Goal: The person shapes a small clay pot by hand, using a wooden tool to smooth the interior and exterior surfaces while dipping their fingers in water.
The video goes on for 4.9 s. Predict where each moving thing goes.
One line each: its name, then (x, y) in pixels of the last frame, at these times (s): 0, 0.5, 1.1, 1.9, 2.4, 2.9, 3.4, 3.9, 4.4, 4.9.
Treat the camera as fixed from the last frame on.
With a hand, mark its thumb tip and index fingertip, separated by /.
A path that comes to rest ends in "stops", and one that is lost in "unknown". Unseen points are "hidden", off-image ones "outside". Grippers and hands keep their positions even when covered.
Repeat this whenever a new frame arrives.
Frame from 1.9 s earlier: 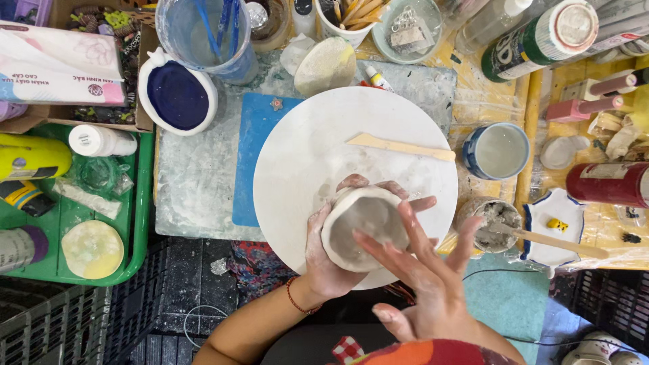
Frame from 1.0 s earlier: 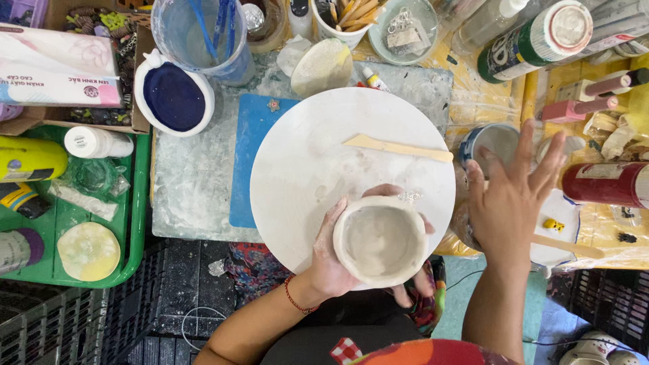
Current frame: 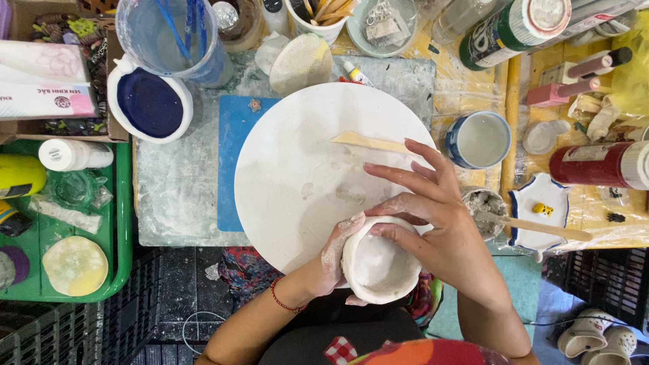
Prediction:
small white clay pot: (381, 261) (380, 251) (376, 248) (377, 259) (375, 249) (382, 265) (381, 258) (374, 254) (373, 256) (385, 260)
left hand: (354, 215)/(395, 227) (349, 213)/(393, 222) (341, 200)/(394, 214) (350, 213)/(394, 241) (347, 212)/(387, 229) (361, 223)/(402, 236) (355, 216)/(389, 231) (343, 199)/(406, 213) (342, 205)/(411, 222) (359, 218)/(403, 243)
right hand: (373, 234)/(372, 214) (391, 239)/(368, 208) (474, 156)/(474, 155) (375, 235)/(378, 209) (382, 224)/(370, 200) (378, 249)/(389, 222) (384, 228)/(378, 209) (466, 167)/(473, 138) (470, 154)/(472, 155) (372, 249)/(378, 217)

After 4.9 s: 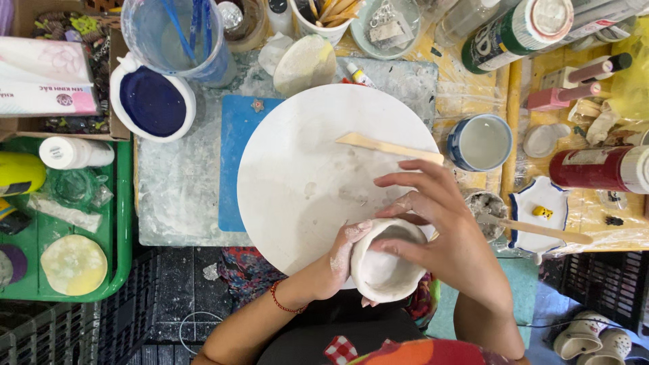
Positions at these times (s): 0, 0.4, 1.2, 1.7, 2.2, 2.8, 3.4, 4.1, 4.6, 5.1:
small white clay pot: (388, 261) (386, 251) (389, 262) (389, 256) (377, 248) (382, 250) (387, 257) (389, 264) (392, 262) (372, 221)
left hand: (362, 219)/(406, 243) (353, 213)/(396, 237) (360, 220)/(404, 224) (361, 215)/(398, 244) (346, 196)/(413, 221) (352, 207)/(402, 228) (360, 217)/(398, 236) (361, 223)/(399, 241) (369, 222)/(405, 239) (330, 197)/(381, 175)
right hand: (376, 249)/(382, 217) (388, 224)/(378, 206) (373, 249)/(387, 222) (392, 225)/(385, 210) (471, 155)/(486, 137) (405, 230)/(439, 212) (387, 231)/(379, 210) (391, 238)/(390, 221) (404, 235)/(392, 217) (419, 256)/(432, 205)

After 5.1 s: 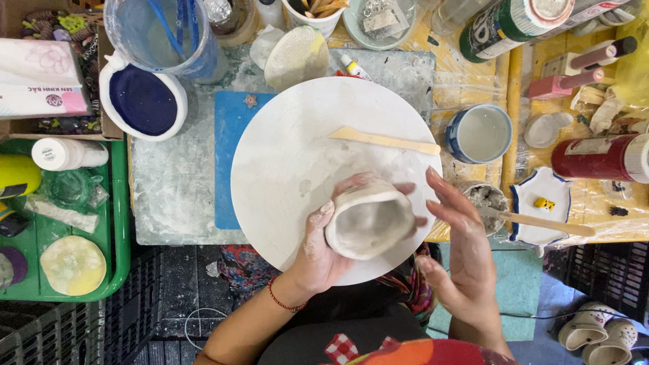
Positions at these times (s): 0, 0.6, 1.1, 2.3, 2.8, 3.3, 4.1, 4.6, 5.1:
small white clay pot: (369, 220) (354, 216) (356, 221) (337, 216) (343, 218) (339, 218) (342, 222) (351, 222) (355, 229)
left hand: (325, 196)/(379, 173) (311, 200)/(358, 174) (313, 203)/(356, 177) (300, 223)/(317, 177) (297, 220)/(315, 173) (298, 216)/(309, 173) (290, 213)/(335, 165) (315, 221)/(341, 172) (316, 216)/(345, 189)
right hand: (417, 255)/(430, 204) (327, 284)/(365, 236) (374, 274)/(370, 233) (360, 294)/(357, 251) (347, 290)/(359, 228) (364, 292)/(363, 246) (451, 158)/(463, 143) (471, 187)/(464, 162) (400, 289)/(406, 216)

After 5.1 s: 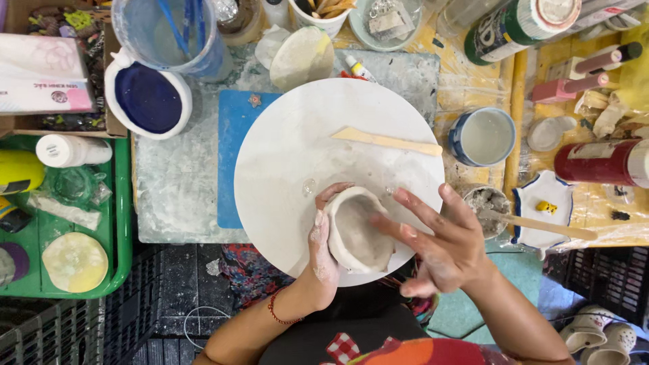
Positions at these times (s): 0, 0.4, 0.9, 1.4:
small white clay pot: (359, 230) (334, 227) (322, 211) (314, 197)
wooden modeling knife with angled tip: (386, 141) (386, 141) (398, 160) (531, 161)
left hand: (320, 217)/(349, 189) (334, 240)/(332, 178) (335, 223)/(330, 164) (312, 213)/(322, 160)
right hand: (404, 290)/(411, 217) (421, 212)/(443, 174) (400, 173)/(406, 159) (524, 160)/(527, 151)

